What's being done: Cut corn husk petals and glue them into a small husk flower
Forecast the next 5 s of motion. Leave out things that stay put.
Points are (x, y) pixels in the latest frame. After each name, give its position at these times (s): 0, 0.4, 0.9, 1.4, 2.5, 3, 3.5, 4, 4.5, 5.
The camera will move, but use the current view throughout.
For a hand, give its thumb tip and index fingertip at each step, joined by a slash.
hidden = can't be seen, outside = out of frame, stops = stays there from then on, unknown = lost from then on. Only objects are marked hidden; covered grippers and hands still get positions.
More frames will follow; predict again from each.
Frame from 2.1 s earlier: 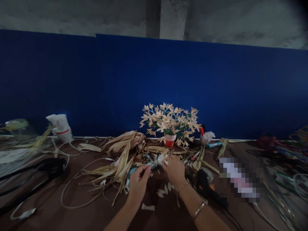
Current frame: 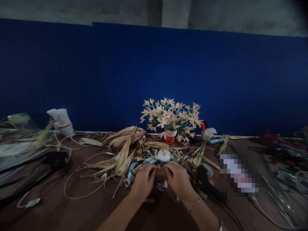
thin flower stem with husk bud: (160, 167) (159, 167) (159, 166) (160, 166) (159, 173) (162, 171) (166, 173) (163, 171) (160, 171) (161, 168)
left hand: (154, 170)/(158, 171) (156, 171)/(159, 172) (154, 171)/(158, 172) (159, 168)/(160, 172) (162, 175)/(161, 181) (163, 174)/(162, 180) (164, 176)/(164, 180) (166, 175)/(164, 174) (165, 173)/(164, 178) (162, 170)/(161, 174)
right hand: (168, 168)/(163, 169) (164, 172)/(158, 170) (166, 171)/(161, 172) (163, 167)/(162, 169) (160, 173)/(161, 174) (164, 169)/(164, 169) (165, 168)/(164, 168) (163, 168)/(164, 172) (162, 170)/(162, 173) (193, 163)/(192, 156)

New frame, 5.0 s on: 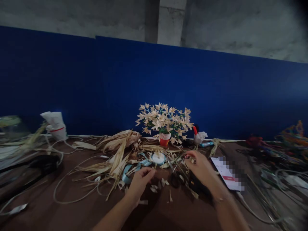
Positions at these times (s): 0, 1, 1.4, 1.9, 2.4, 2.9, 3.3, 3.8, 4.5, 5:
black hot glue gun: (196, 185) (167, 158) (168, 161) (170, 165) (170, 166) (171, 164) (169, 165) (169, 166) (169, 168) (166, 172)
thin flower stem with husk bud: (155, 169) (155, 171) (155, 170) (149, 166) (151, 167) (157, 171) (157, 173) (158, 173) (150, 166) (149, 165)
left hand: (155, 171)/(155, 175) (156, 173)/(154, 179) (155, 174)/(157, 174) (149, 167)/(151, 169) (150, 168)/(152, 171) (157, 172)/(161, 175) (160, 175)/(158, 181) (161, 175)/(159, 181) (150, 168)/(152, 171) (149, 167)/(151, 169)
right hand: (185, 163)/(184, 157) (156, 165)/(158, 167) (158, 165)/(161, 167) (162, 169)/(164, 169) (162, 170)/(164, 169) (162, 169)/(163, 170) (161, 171)/(162, 170) (161, 171)/(161, 169) (162, 172)/(163, 170) (161, 176)/(164, 168)

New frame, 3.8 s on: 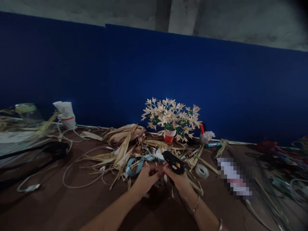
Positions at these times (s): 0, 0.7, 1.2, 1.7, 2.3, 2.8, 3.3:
black hot glue gun: (174, 163) (173, 165) (170, 168) (169, 169) (169, 169) (168, 168) (170, 166)
thin flower stem with husk bud: (161, 169) (154, 162) stops
left hand: (164, 171)/(163, 177) (154, 163)/(156, 166) (152, 162)/(154, 164) stops

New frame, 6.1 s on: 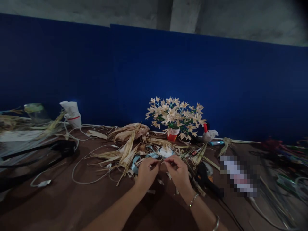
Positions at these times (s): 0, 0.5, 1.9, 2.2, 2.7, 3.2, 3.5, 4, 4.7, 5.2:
thin flower stem with husk bud: (160, 161) (161, 162) (164, 162) (164, 161) (165, 162) (165, 163) (165, 164) (164, 163) (166, 165) (162, 161)
left hand: (158, 163)/(161, 164) (160, 164)/(162, 166) (166, 165)/(165, 164) (164, 165)/(165, 163) (165, 166)/(166, 166) (165, 166)/(165, 167) (164, 168)/(164, 167) (160, 166)/(163, 165) (166, 168)/(166, 172) (162, 161)/(163, 163)
right hand: (167, 162)/(165, 163) (168, 162)/(165, 161) (170, 158)/(169, 161) (170, 158)/(169, 162) (170, 158)/(169, 161) (169, 158)/(169, 162) (169, 158)/(169, 163) (168, 159)/(169, 163) (170, 158)/(171, 161) (212, 185)/(209, 176)

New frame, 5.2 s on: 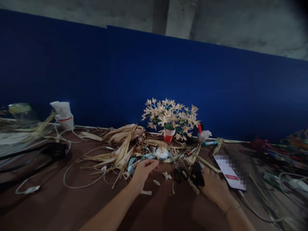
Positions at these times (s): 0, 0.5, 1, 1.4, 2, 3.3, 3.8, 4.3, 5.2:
black hot glue gun: (197, 174) (183, 161) (169, 170) (169, 170) (168, 170) (202, 173) stops
small corn husk petal: (157, 183) (157, 183) (157, 183) (157, 183) (157, 183) (157, 183) (158, 175) (160, 166) (161, 160)
right hand: (206, 183)/(203, 175) (180, 166)/(180, 160) (167, 172)/(167, 172) (168, 173)/(167, 173) (168, 174)/(167, 173) (200, 175)/(197, 169) (158, 180)/(155, 177) (161, 170)/(164, 164) (164, 161)/(163, 163)

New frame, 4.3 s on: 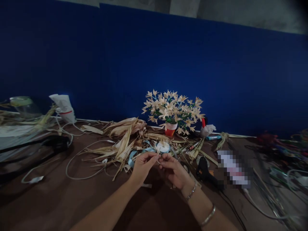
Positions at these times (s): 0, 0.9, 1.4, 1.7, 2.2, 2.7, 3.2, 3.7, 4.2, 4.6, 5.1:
right hand: (162, 164)/(165, 159) (164, 156)/(163, 157) (165, 155)/(163, 157) (165, 155)/(164, 157) (165, 156)/(165, 157) (166, 153)/(165, 154) stops

